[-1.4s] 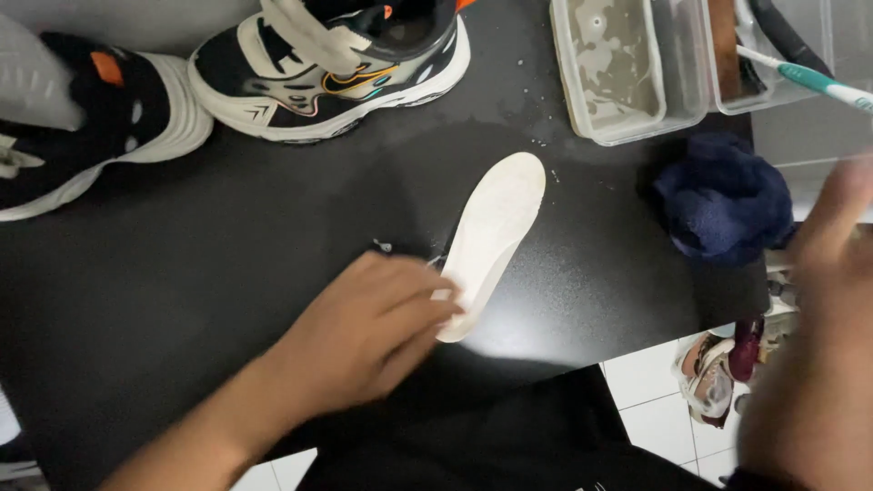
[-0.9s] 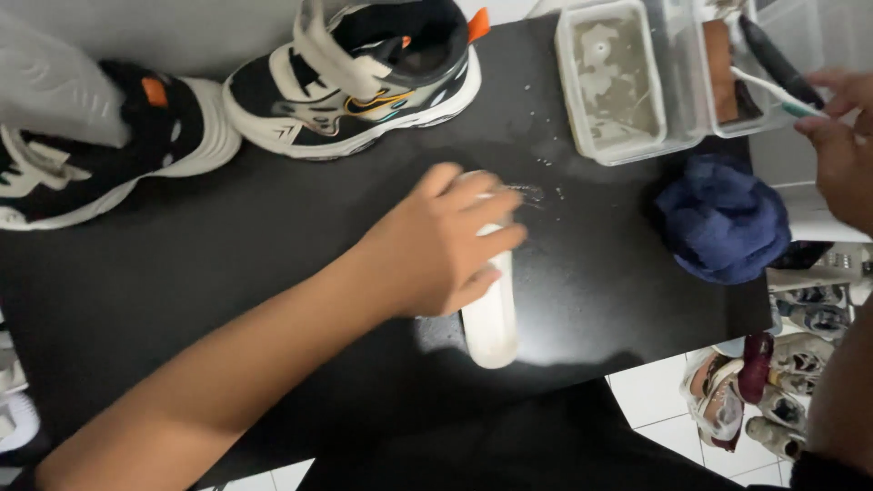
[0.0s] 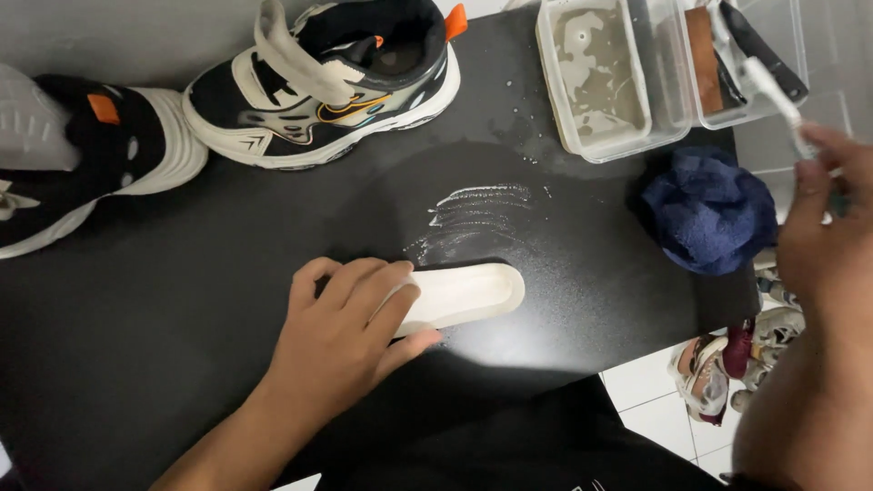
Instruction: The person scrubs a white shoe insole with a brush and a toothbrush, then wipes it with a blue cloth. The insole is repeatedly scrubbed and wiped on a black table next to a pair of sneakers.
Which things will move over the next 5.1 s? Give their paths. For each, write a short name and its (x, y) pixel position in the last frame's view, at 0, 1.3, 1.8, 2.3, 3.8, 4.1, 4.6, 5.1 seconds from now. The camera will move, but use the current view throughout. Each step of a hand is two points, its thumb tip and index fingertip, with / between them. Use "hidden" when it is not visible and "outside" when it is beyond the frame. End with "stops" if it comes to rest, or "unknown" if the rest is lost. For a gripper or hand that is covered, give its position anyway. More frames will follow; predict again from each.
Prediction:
white shoe insole: (420, 297) (406, 277) (406, 277) (419, 283) stops
white and teal toothbrush: (799, 132) (505, 297) (517, 282) (500, 266) (533, 282) (521, 275) (520, 271) (501, 262)
left hand: (447, 327)/(407, 296) (423, 300)/(422, 254) (424, 294)/(438, 256) (469, 271)/(445, 242) (484, 267)/(444, 246) (482, 272)/(456, 242) (481, 277)/(463, 236) (482, 276)/(456, 237)
right hand: (807, 165)/(809, 129) (561, 316)/(554, 311) (567, 298)/(553, 274) (553, 279)/(550, 273) (567, 311)/(560, 301) (560, 282)/(560, 276) (563, 285)/(563, 276) (554, 268)/(554, 265)

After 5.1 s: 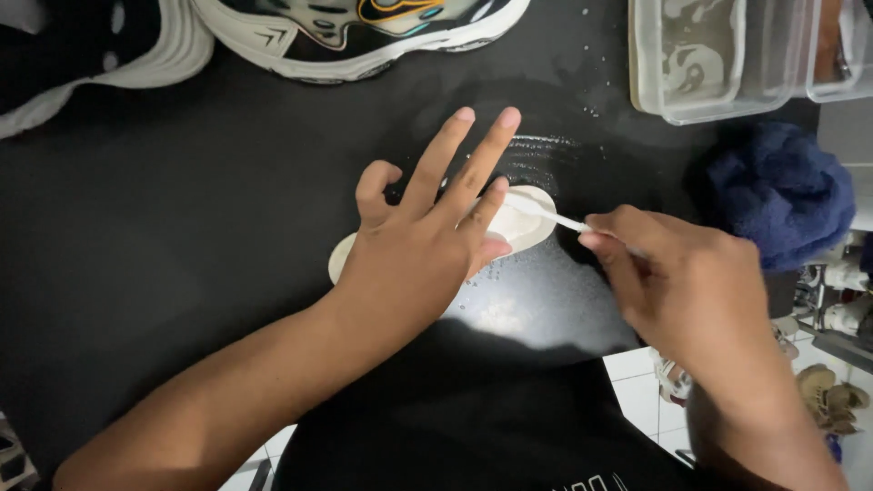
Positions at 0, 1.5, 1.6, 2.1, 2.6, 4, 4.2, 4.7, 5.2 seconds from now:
white and teal toothbrush: (584, 228) (605, 253) (588, 242) (579, 258) (584, 273) (576, 236) (593, 271) (563, 272) (573, 244)
left hand: (513, 240)/(494, 192) (511, 234)/(483, 194) (510, 231)/(480, 194) (513, 232)/(478, 198) (513, 235)/(483, 195) (512, 240)/(488, 192) (513, 240)/(489, 197) (515, 240)/(487, 194) (514, 235)/(472, 200)
right hand: (599, 240)/(599, 237) (601, 268)/(601, 265) (586, 251)/(589, 247) (583, 261)/(584, 254) (596, 290)/(593, 283) (581, 244)/(585, 245) (598, 279)/(602, 278) (578, 278)/(582, 282) (578, 254)/(587, 262)

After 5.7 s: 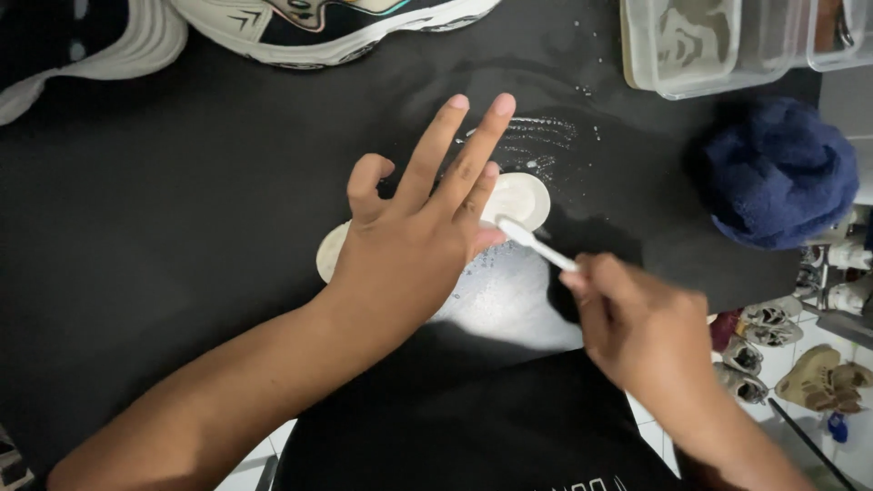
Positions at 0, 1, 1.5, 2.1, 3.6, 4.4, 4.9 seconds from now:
white and teal toothbrush: (573, 267) (583, 224) (574, 281) (599, 231) (572, 219) stops
left hand: (509, 220)/(474, 180) (508, 218)/(456, 214) (509, 219)/(453, 217) (511, 215)/(454, 213) (509, 214)/(452, 255) (503, 212)/(447, 260) (496, 209)/(452, 265)
right hand: (577, 276)/(582, 280) (575, 238)/(587, 249) (578, 287)/(586, 291) (584, 254)/(589, 261) (569, 235)/(592, 256) (566, 241)/(566, 235) (567, 243)/(562, 241)

